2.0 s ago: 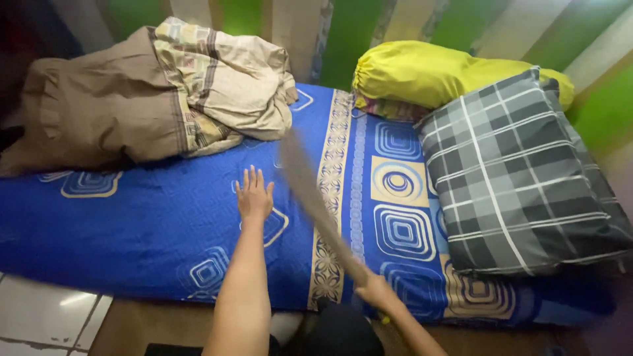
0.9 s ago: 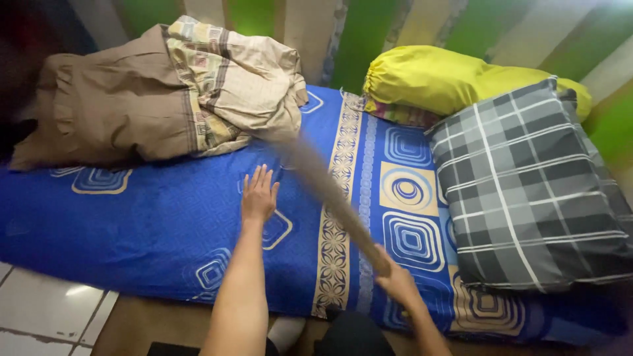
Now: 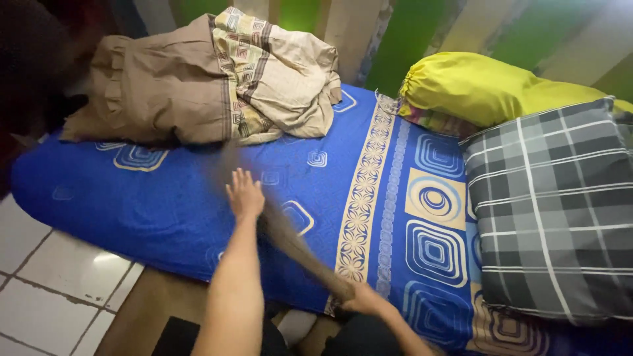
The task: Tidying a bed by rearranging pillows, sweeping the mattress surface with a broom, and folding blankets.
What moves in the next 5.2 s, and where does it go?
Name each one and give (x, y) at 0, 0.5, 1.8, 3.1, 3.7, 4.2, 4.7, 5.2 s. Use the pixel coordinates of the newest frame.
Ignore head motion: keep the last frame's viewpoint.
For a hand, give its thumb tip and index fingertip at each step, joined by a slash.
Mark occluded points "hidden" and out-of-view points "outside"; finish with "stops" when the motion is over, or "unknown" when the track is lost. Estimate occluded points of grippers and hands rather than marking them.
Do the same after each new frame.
brown stick broom: (297, 249) (388, 215) (262, 213) (253, 210) (252, 285) (186, 263) (155, 243) (175, 209)
left hand: (257, 184)/(247, 171) (248, 188)/(239, 180) (189, 283)/(198, 289) (188, 274)/(184, 279) (148, 315)/(148, 315) (138, 324)/(132, 326) (136, 320)/(130, 321) (137, 309)/(132, 310)
right hand: (345, 307)/(334, 271) (412, 290)/(419, 256) (332, 283)/(326, 242) (317, 274)/(306, 237) (310, 300)/(286, 271) (259, 291)/(243, 263) (232, 278)/(215, 261) (235, 254)/(226, 227)

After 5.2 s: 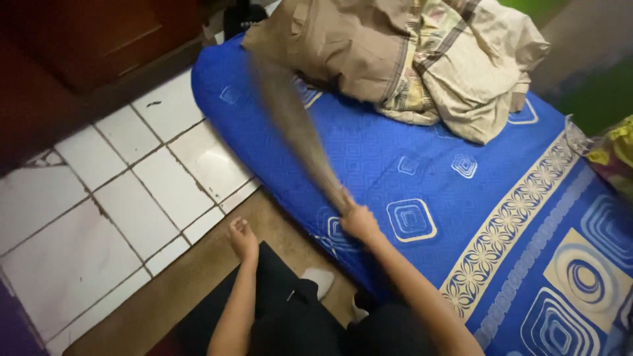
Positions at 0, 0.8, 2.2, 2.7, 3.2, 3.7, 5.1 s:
brown stick broom: (309, 153) (346, 208) (559, 209) stops
left hand: (245, 222)/(240, 220) (335, 201)/(331, 190) (344, 218)/(330, 206) (295, 207)/(294, 211) (285, 208)/(271, 200) (429, 242)/(431, 223) outside/(597, 352)
right hand: (342, 223)/(344, 192) (401, 291)/(400, 252) outside outside outside outside outside

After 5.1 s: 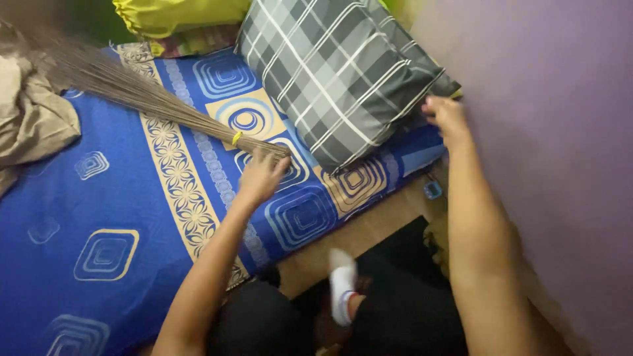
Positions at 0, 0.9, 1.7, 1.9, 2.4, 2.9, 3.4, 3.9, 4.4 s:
left hand: (289, 161)/(276, 161) (375, 104)/(356, 82) (361, 122)/(347, 97) (347, 116)/(335, 97) (326, 103)/(319, 85) (331, 97)/(315, 83) (364, 95)/(342, 75) (407, 109)/(386, 69) (425, 124)/(410, 77)
right hand: (428, 102)/(428, 102) (427, 84)/(431, 87) (433, 92)/(438, 98) (451, 94)/(451, 100) (332, 96)/(333, 71) (370, 71)/(387, 53) (455, 99)/(466, 109) (434, 117)/(433, 117) (427, 115)/(422, 121)

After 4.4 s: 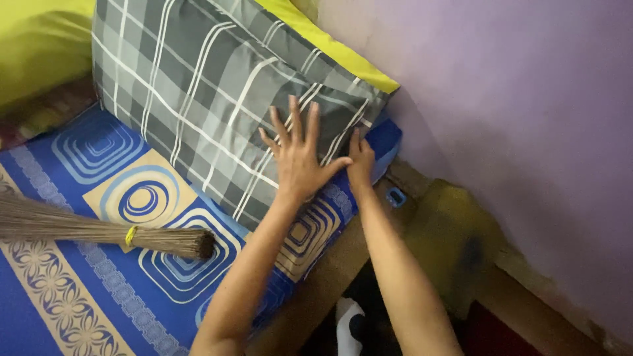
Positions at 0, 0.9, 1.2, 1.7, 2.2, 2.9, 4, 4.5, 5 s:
brown stick broom: (61, 225) (61, 225) (61, 225) (61, 225) (49, 212) (154, 213) (189, 262) (130, 279) outside
left hand: (350, 156)/(312, 103) (313, 145)/(297, 112) (276, 163)/(270, 135) (119, 255)/(93, 249) (108, 283)/(88, 279) (81, 302)/(75, 300) outside outside outside
right hand: (356, 130)/(354, 132) (375, 89)/(380, 99) (380, 90)/(378, 94) (160, 245)/(155, 227) (130, 241)/(127, 212) (211, 289)/(228, 273) (220, 322)/(226, 279) (198, 339)/(185, 289) outside

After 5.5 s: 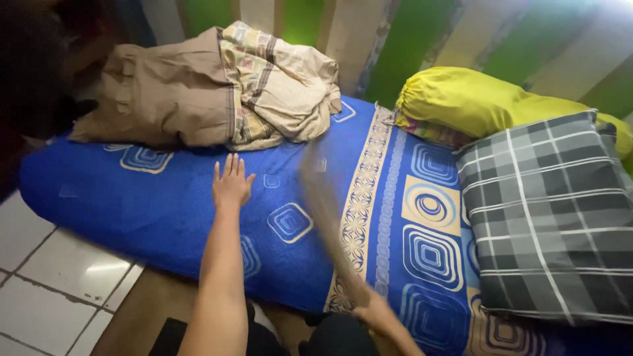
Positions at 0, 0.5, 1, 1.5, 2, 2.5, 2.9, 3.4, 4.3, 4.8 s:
brown stick broom: (334, 247) (286, 222) (207, 248) (144, 283) (190, 255) (331, 232) (359, 208) (403, 199) (405, 213) (405, 213)
left hand: (254, 174)/(241, 158) (216, 176)/(201, 162) (152, 191)/(138, 178) (122, 221)/(99, 210) (164, 196)/(143, 182) (236, 183)/(229, 166) (272, 218)/(264, 206) (318, 250)/(323, 225) (292, 283)/(303, 267) (299, 299)/(321, 284)
right hand: (356, 307)/(358, 274) (333, 293)/(325, 253) (284, 276)/(261, 245) (212, 277)/(182, 261) (266, 284)/(248, 257) (365, 307)/(376, 279) (371, 278)/(387, 260) (400, 247)/(430, 234) (344, 290)/(343, 285) (369, 308)/(372, 287)

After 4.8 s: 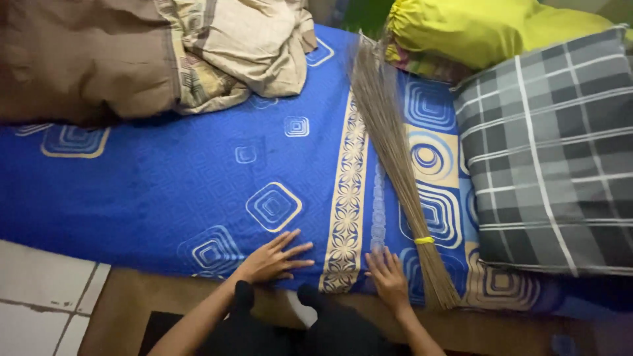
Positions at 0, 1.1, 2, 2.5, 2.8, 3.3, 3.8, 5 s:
brown stick broom: (401, 173) (317, 234) (351, 212) (444, 191) (434, 193) (429, 192) (404, 215) (320, 187)
left hand: (291, 278)/(313, 262) (233, 229)/(227, 213) (264, 199)/(248, 179) (365, 273)/(384, 253) (365, 271)/(379, 262) (362, 293)/(392, 267) (376, 268)/(388, 258) (162, 236)/(141, 226)
right hand: (366, 275)/(367, 257) (370, 307)/(369, 275) (385, 290)/(390, 252) (426, 262)/(451, 260) (432, 264)/(448, 264) (428, 283)/(451, 266) (447, 289)/(452, 272) (349, 255)/(348, 218)

